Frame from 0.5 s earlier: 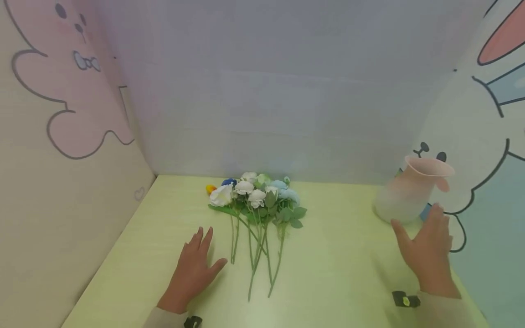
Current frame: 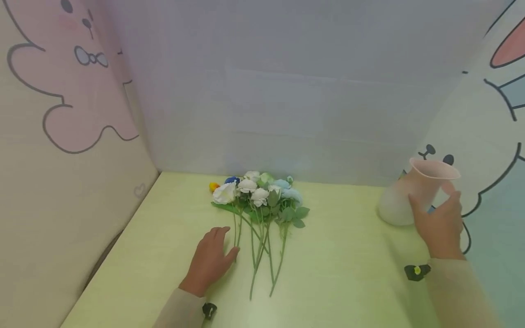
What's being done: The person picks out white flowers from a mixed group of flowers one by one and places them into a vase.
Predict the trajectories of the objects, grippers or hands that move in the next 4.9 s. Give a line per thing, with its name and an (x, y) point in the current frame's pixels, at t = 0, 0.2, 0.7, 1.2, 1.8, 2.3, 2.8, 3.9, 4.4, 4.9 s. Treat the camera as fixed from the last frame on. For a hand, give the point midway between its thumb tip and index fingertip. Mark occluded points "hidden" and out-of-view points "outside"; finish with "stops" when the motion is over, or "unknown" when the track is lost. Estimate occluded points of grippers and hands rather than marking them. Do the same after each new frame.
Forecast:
pink and white vase: (413, 192) (413, 192) (413, 192) (413, 193) (413, 192) (414, 193) (411, 194) (392, 195) (377, 198) (363, 200)
white single-bloom flower with broad petals: (225, 193) (225, 193) (225, 193) (225, 193) (225, 193) (225, 193) (225, 193) (225, 190) (229, 184) (224, 179)
left hand: (231, 239) (234, 236) (233, 231) (233, 231) (234, 233) (235, 231) (232, 229) (230, 228) (232, 226) (235, 222)
right hand: (429, 189) (427, 186) (428, 184) (424, 185) (425, 183) (424, 182) (420, 183) (393, 185) (379, 186) (366, 190)

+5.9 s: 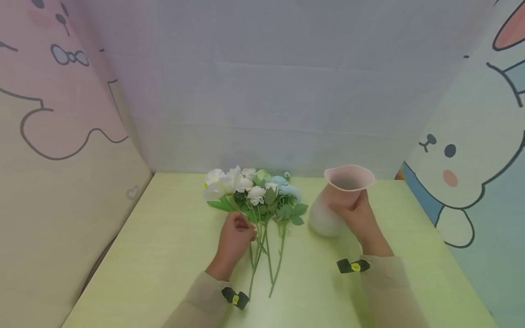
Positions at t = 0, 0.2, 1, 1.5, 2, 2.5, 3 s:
white single-bloom flower with broad petals: (221, 184) (225, 183) (233, 158) (261, 137) (267, 116) (265, 103) (266, 98)
left hand: (250, 224) (251, 221) (264, 195) (284, 178) (294, 153) (296, 134) (300, 130)

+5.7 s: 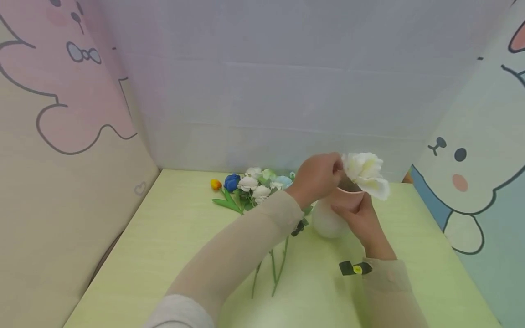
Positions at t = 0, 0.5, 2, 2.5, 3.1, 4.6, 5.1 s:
left hand: (338, 172) (328, 174) (259, 210) (257, 219) (259, 222) stops

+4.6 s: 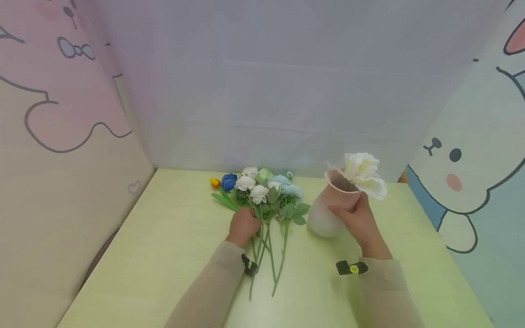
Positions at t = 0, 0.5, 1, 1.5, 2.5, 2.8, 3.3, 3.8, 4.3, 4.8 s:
white two-bloom flower sprig with bud: (253, 190) (253, 190) (253, 187) (254, 183) (254, 171) (251, 168) (241, 164) (232, 151) (228, 137) (219, 128)
left hand: (254, 223) (252, 223) (252, 220) (254, 214) (259, 203) (259, 199) (258, 193) (255, 178) (258, 155) (257, 146)

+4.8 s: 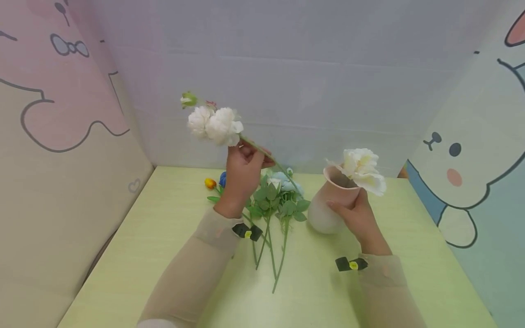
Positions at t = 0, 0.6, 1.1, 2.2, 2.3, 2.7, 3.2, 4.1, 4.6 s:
white two-bloom flower sprig with bud: (217, 126) (204, 128) (201, 111) (202, 105) (206, 107) (218, 113) (229, 117) (254, 121) (268, 125)
left hand: (257, 143) (255, 139) (255, 123) (260, 119) (262, 121) (270, 127) (279, 132) (295, 139) (303, 147)

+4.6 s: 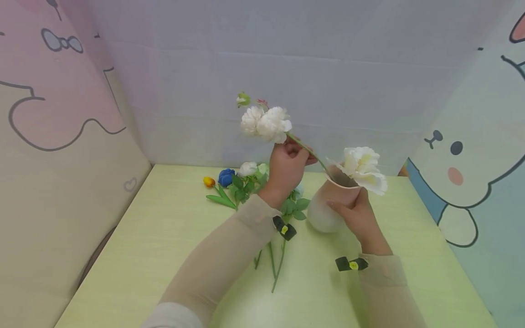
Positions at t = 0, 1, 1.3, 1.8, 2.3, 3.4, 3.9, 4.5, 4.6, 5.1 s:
white two-bloom flower sprig with bud: (267, 124) (291, 128) (300, 129) (309, 129) (329, 137) stops
left hand: (303, 146) (319, 154) (322, 156) (325, 161) (331, 173) (313, 163) (295, 172) (271, 187) (267, 188) (257, 200)

